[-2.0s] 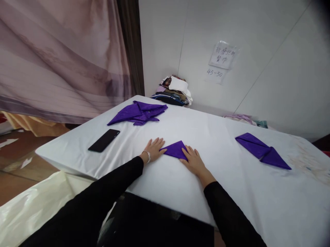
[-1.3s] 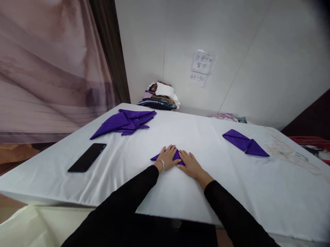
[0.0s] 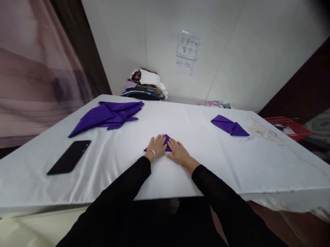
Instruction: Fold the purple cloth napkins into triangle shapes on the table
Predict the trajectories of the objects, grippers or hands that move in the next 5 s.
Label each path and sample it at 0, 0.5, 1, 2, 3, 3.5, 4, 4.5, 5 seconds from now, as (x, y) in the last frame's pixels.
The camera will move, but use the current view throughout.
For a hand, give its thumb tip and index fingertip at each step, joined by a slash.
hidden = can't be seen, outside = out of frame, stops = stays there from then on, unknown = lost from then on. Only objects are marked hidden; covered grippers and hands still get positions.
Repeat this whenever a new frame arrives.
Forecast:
left hand: (166, 145)/(166, 138) (160, 142)/(157, 136) (167, 147)/(166, 138) (145, 147)/(145, 142) (170, 148)/(166, 139) (166, 141)/(165, 137) stops

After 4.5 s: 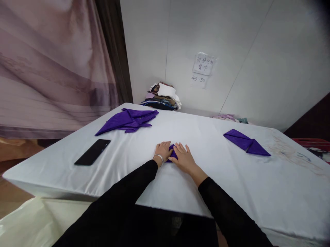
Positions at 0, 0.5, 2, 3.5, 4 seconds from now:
purple napkin folded into a triangle: (172, 154) (173, 154) (178, 172) (176, 173) (177, 175)
left hand: (173, 148)/(172, 142) (173, 149)/(172, 145) (178, 190)/(179, 181) (157, 167)/(158, 165) (157, 167)/(156, 169)
right hand: (171, 157)/(173, 146) (173, 162)/(175, 149) (196, 163)/(195, 155) (187, 174)/(186, 163) (187, 174)/(186, 164)

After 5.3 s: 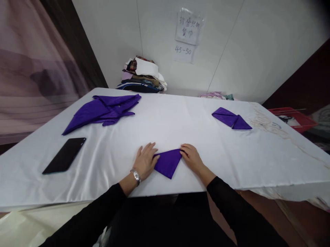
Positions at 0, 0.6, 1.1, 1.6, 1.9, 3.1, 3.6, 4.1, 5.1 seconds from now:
purple napkin folded into a triangle: (168, 162) (168, 161) (168, 161) (168, 162) (165, 163) stops
right hand: (181, 152)/(178, 150) (185, 144)/(182, 145) (182, 148)/(182, 150) (176, 150)/(173, 144) (159, 164)/(160, 148) (165, 158)/(168, 144) (169, 156)/(171, 143) stops

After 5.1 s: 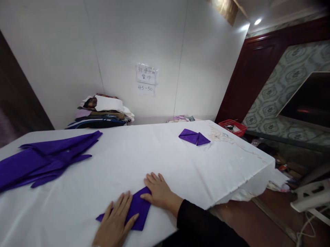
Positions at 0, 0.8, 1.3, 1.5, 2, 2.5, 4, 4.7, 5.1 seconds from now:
purple napkin folded into a triangle: (133, 211) (133, 211) (134, 209) (137, 210) (140, 211) (139, 209) (141, 185) (132, 187) (136, 184)
left hand: (135, 215)/(134, 196) (132, 223)/(131, 201) (97, 228)/(103, 213) (117, 230)/(118, 209) (120, 230)/(131, 207) (117, 218)/(127, 204) (132, 191)/(132, 180) (139, 194)/(141, 181) (127, 184)/(127, 176)
right hand: (141, 197)/(144, 180) (142, 197)/(144, 179) (143, 197)/(145, 181) (144, 197)/(146, 181) (146, 197)/(146, 182) (147, 196)/(145, 184) (159, 189)/(157, 190) (136, 202)/(133, 187) (144, 206)/(143, 185)

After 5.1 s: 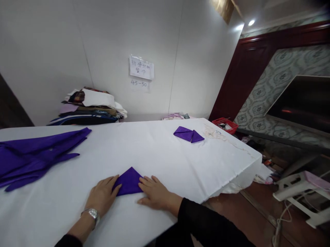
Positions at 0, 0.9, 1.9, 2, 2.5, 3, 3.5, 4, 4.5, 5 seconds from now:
purple napkin folded into a triangle: (129, 183) (155, 177) (180, 142) (180, 142) (179, 139) stops
left hand: (119, 184)/(119, 175) (147, 171)/(145, 172) (164, 170)/(166, 170) stops
right hand: (138, 204)/(136, 184) (155, 172)/(152, 167) (183, 148)/(178, 144) (183, 147)/(177, 143) (183, 145)/(179, 139) (186, 146)/(183, 141) (188, 144)/(186, 143) (190, 146)/(188, 145) (189, 144)/(188, 144) (185, 142)/(184, 143)

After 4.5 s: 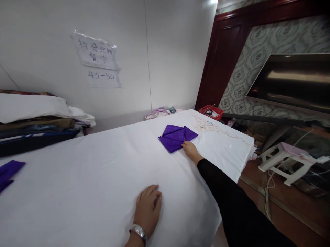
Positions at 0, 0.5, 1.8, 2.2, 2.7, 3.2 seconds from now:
right hand: (183, 147)/(181, 146) (178, 147)/(177, 147) (182, 147)/(180, 147) (182, 148)/(181, 149) (179, 146)/(177, 146) (160, 144)/(161, 138)

